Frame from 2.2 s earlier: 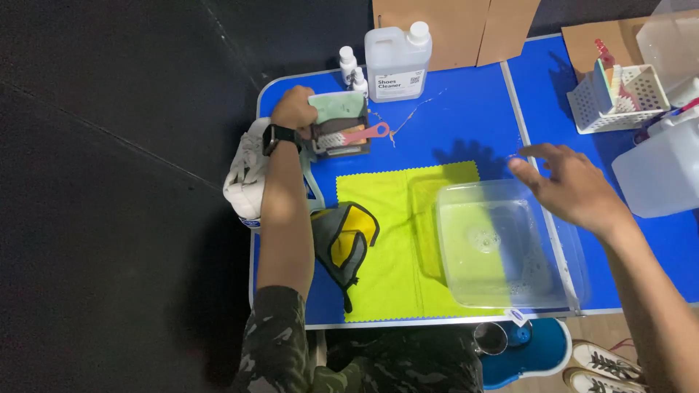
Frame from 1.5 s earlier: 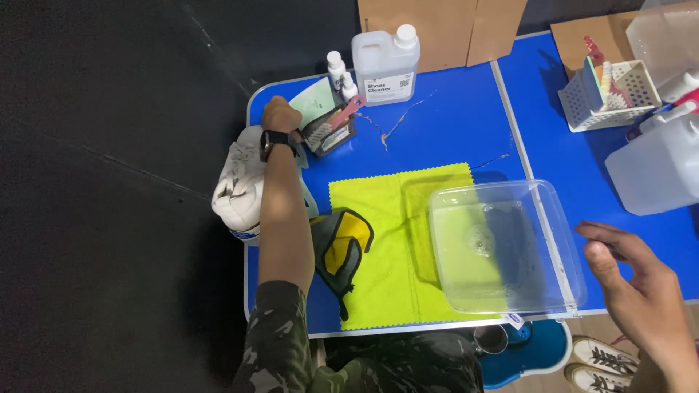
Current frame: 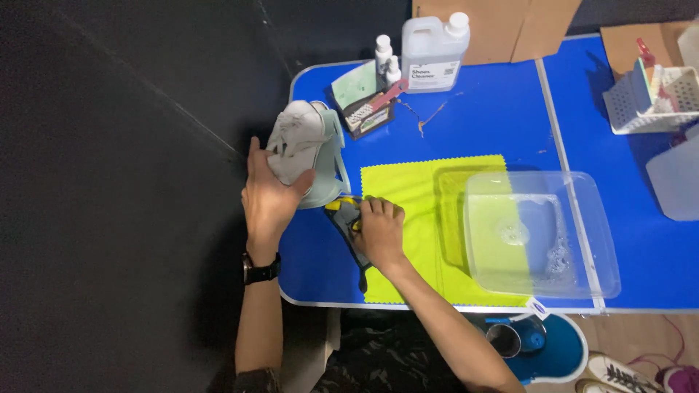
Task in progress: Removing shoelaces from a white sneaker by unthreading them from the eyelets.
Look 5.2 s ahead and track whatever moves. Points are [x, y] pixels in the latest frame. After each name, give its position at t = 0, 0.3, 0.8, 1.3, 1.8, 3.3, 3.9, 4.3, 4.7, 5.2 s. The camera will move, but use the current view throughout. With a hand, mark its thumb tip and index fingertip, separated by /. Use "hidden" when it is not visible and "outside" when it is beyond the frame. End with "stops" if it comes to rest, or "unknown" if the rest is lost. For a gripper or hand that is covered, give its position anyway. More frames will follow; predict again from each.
white sneaker: [295, 142] [294, 143] [269, 140] [292, 213] [363, 249] [401, 225] stops
grey and yellow cloth: [349, 227] [342, 235] [430, 288] [616, 122] [543, 111] [536, 131] stops
white shoelace: [286, 129] [288, 129] [261, 117] [289, 177] [360, 225] [396, 214] stops
left hand: [314, 171]/[278, 156] [307, 166]/[276, 153] [284, 175]/[244, 168] [291, 282]/[240, 290] [342, 314]/[302, 314] [414, 280]/[399, 275] [391, 253]/[389, 223] [387, 247]/[390, 217] [384, 241]/[381, 214] [392, 236]/[390, 235]
right hand: [357, 234]/[364, 210] [352, 243]/[356, 225] [444, 297]/[432, 249] [641, 144]/[619, 105] [567, 117]/[556, 88] [411, 261]/[419, 255] [406, 235]/[406, 228] [394, 239]/[404, 227] [404, 251]/[410, 228] [408, 261]/[414, 236]

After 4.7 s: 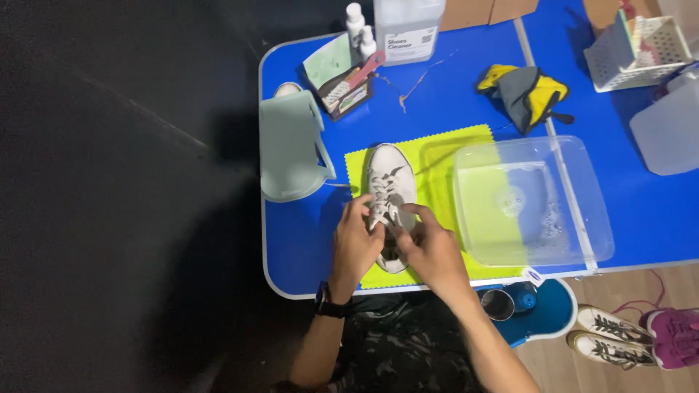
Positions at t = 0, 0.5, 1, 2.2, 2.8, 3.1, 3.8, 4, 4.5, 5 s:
left hand: [376, 224]/[371, 196] [384, 219]/[383, 218] [364, 245]/[378, 221] [381, 224]/[378, 203] [373, 218]/[365, 186] [374, 220]/[366, 191] [399, 212]/[399, 210] [398, 212]/[398, 209] [404, 211]/[396, 214] [371, 207]/[386, 194]
right hand: [398, 233]/[402, 209] [403, 243]/[407, 217] [405, 346]/[372, 315] [391, 226]/[405, 203] [403, 225]/[411, 196] [414, 226]/[417, 202] [406, 225]/[415, 206] [408, 225]/[421, 215] [409, 223]/[418, 223] [410, 222]/[416, 223]

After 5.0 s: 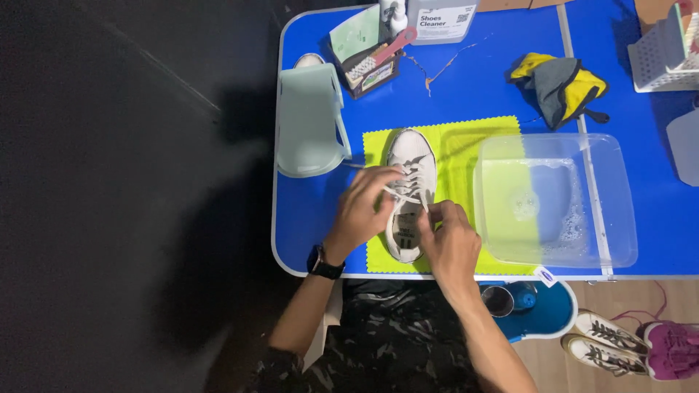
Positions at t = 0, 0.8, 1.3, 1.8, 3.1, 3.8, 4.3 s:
left hand: [387, 193]/[403, 181] [365, 174]/[365, 176] [416, 205]/[419, 198] [364, 194]/[372, 215] [366, 237]/[363, 224] [393, 209]/[387, 210] [386, 207]/[382, 211]
right hand: [426, 211]/[431, 213] [428, 210]/[433, 215] [425, 210]/[431, 215] [429, 211]/[433, 218] [420, 216]/[421, 203] [397, 204]/[403, 205] [412, 211]/[408, 181]

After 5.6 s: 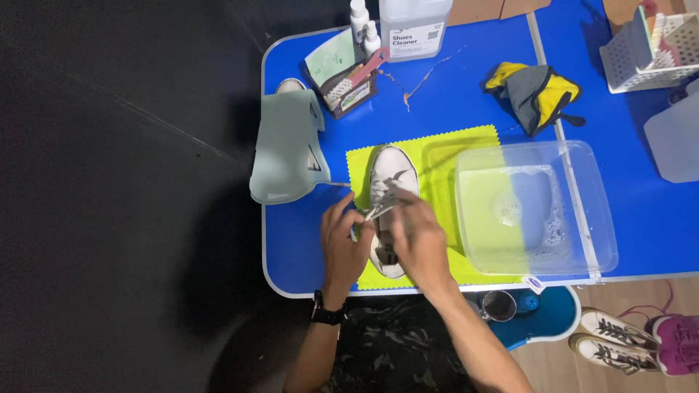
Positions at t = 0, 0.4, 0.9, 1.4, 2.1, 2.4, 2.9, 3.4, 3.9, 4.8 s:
white shoelace: [381, 201] [383, 197] [384, 200] [386, 201] [391, 194] [391, 192] [385, 199] [393, 192] [386, 201] [394, 196]
left hand: [365, 222]/[366, 227] [371, 220]/[365, 231] [376, 225]/[367, 213] [379, 227]/[372, 205] [391, 212]/[401, 199] [401, 211]/[401, 206] [363, 199]/[356, 201] [401, 208]/[399, 205] [364, 218]/[368, 211] [400, 209]/[394, 211]
right hand: [388, 212]/[390, 208] [399, 222]/[386, 227] [410, 219]/[406, 198] [432, 252]/[407, 252] [402, 228]/[413, 217] [408, 227]/[418, 217] [411, 227]/[416, 212] [407, 227]/[412, 216] [410, 229]/[415, 215] [410, 227]/[413, 226]

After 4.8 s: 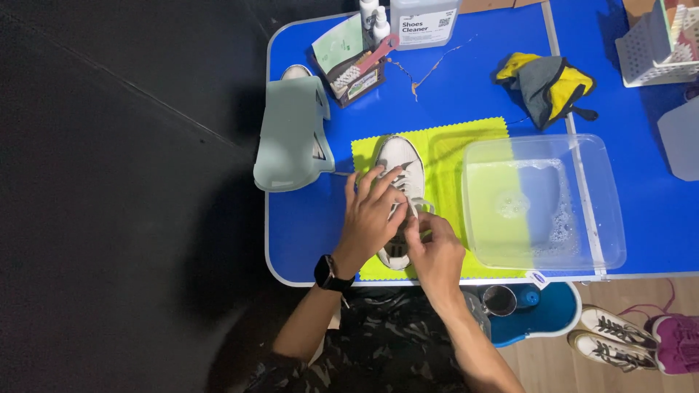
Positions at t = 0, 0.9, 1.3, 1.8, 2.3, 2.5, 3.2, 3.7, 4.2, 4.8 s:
white shoelace: [400, 188] [399, 186] [387, 196] [388, 189] [395, 190] [391, 189] [394, 193] [388, 191] [388, 188] [396, 190]
left hand: [406, 200]/[400, 203] [397, 197]/[394, 203] [338, 218]/[332, 226] [388, 228]/[383, 214] [372, 208]/[370, 205] [373, 208]/[374, 206] [374, 207]/[373, 218] [372, 211]/[371, 219] [376, 210]/[371, 218] [379, 210]/[373, 215]
right hand: [415, 219]/[418, 218] [416, 219]/[417, 218] [417, 221]/[421, 215] [394, 214]/[396, 203] [427, 191]/[431, 184] [401, 214]/[395, 188] [422, 200]/[436, 170] [400, 195]/[396, 195] [381, 205]/[390, 196] [421, 263]/[417, 278]

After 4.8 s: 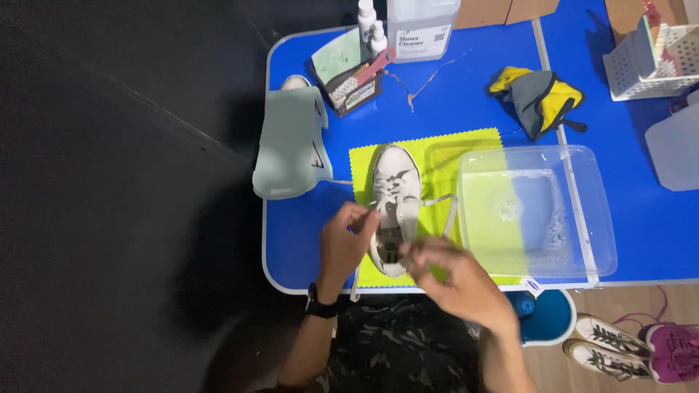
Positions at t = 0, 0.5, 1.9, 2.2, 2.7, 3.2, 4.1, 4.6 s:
white shoelace: [393, 195] [393, 186] [388, 188] [397, 189] [386, 187] [396, 190] [379, 200] [382, 192]
left hand: [377, 216]/[371, 220] [387, 205]/[391, 199] [371, 187]/[369, 173] [397, 203]/[400, 196] [372, 182]/[369, 185] [391, 210]/[397, 200] [360, 375]/[385, 357] [386, 218]/[375, 208]
right hand: [418, 267]/[414, 282] [389, 223]/[408, 224] [412, 222]/[414, 225] [411, 222]/[414, 226] [413, 223]/[414, 227] [411, 222]/[414, 224] [399, 219]/[401, 224] [386, 208]/[389, 202]

